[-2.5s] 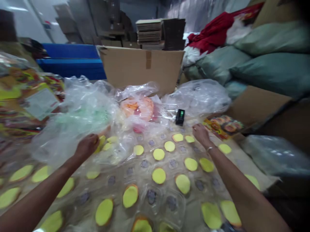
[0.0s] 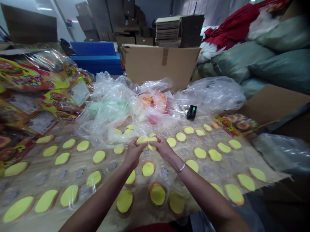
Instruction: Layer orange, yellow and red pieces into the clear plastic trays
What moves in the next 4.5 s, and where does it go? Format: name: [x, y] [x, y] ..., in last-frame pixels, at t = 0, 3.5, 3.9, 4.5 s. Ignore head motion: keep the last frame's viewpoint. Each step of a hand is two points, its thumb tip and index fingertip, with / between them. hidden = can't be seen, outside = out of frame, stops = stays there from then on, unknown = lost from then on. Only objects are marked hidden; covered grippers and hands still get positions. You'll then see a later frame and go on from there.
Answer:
left hand: [147, 142]/[143, 140] [88, 178]/[90, 167] outside outside/[85, 221]

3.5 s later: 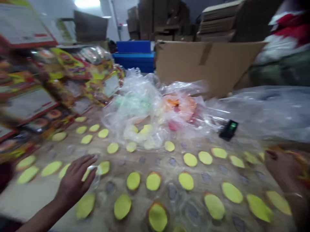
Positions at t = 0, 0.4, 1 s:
left hand: [94, 170]/[98, 160] outside/[58, 216] [83, 227]/[84, 208]

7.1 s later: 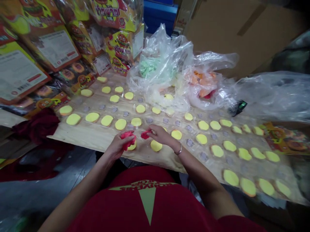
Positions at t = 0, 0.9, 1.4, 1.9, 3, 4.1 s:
red slice: [145, 135] [157, 142] stops
small bunch of red slices: [128, 139] [151, 144] [150, 143] [147, 145] [117, 151] [113, 136]
left hand: [136, 137]/[134, 131] [152, 146]/[150, 144] [153, 145]/[155, 140] [154, 138]/[153, 139] [124, 147]/[122, 139] [112, 136]/[110, 129]
right hand: [147, 133]/[147, 135] [160, 144]/[159, 138] [156, 147]/[156, 146] [156, 145]/[156, 143] [127, 144]/[128, 141] [117, 133]/[117, 131]

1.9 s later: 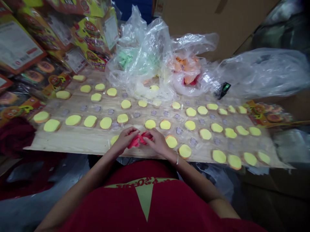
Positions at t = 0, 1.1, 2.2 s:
small bunch of red slices: [134, 140] [103, 151] [96, 136]
left hand: [141, 132]/[140, 133] [109, 146]/[107, 138] [94, 136]/[92, 130]
right hand: [143, 138]/[143, 137] [113, 142]/[114, 139] [100, 133]/[100, 131]

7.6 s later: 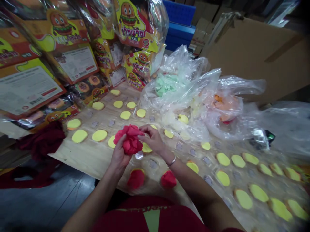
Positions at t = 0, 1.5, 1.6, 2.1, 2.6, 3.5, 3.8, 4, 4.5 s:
large bunch of red slices: [129, 139] [130, 148] [131, 148] [126, 149] [105, 158] [89, 159] stops
red slice: hidden hidden hidden hidden hidden [138, 167] [150, 135] [147, 142] [148, 148]
left hand: [127, 134]/[129, 130] [126, 139]/[131, 137] [125, 139]/[131, 137] [122, 140]/[126, 138] [109, 151]/[109, 149] [133, 164]/[129, 162] [146, 139]/[146, 134] [142, 143]/[144, 139] [98, 146]/[97, 144]
right hand: [139, 135]/[142, 134] [138, 141]/[134, 140] [138, 141]/[134, 140] [141, 141]/[136, 140] [115, 153]/[112, 154] [142, 167]/[140, 160] [152, 138]/[151, 133] [152, 145]/[148, 140] [147, 142]/[145, 141]

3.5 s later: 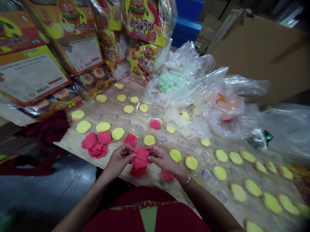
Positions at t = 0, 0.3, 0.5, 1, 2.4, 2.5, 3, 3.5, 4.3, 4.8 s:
red slice: [140, 157] [153, 129] [149, 136] [150, 141] [153, 139] stops
red slice: [104, 137] [104, 137] [104, 137] [106, 137] [113, 134] [113, 133] [113, 132] [109, 131] [95, 129] [95, 129]
red slice: hidden hidden hidden hidden hidden hidden hidden [102, 137] [99, 127] [98, 127]
left hand: [137, 153]/[133, 152] [150, 132]/[150, 127] [145, 135]/[147, 132] [103, 135]/[102, 134] [112, 136]/[113, 127] [112, 134]/[114, 126] [111, 139]/[115, 138] [95, 133]/[96, 132] [97, 129]/[95, 127] [90, 143]/[88, 142]
right hand: [146, 157]/[143, 151] [155, 131]/[154, 127] [154, 138]/[151, 133] [150, 135]/[148, 134] [122, 130]/[121, 133] [123, 130]/[122, 131] [122, 131]/[122, 132] [119, 134]/[119, 131] [108, 125]/[105, 123] [94, 141]/[93, 141]

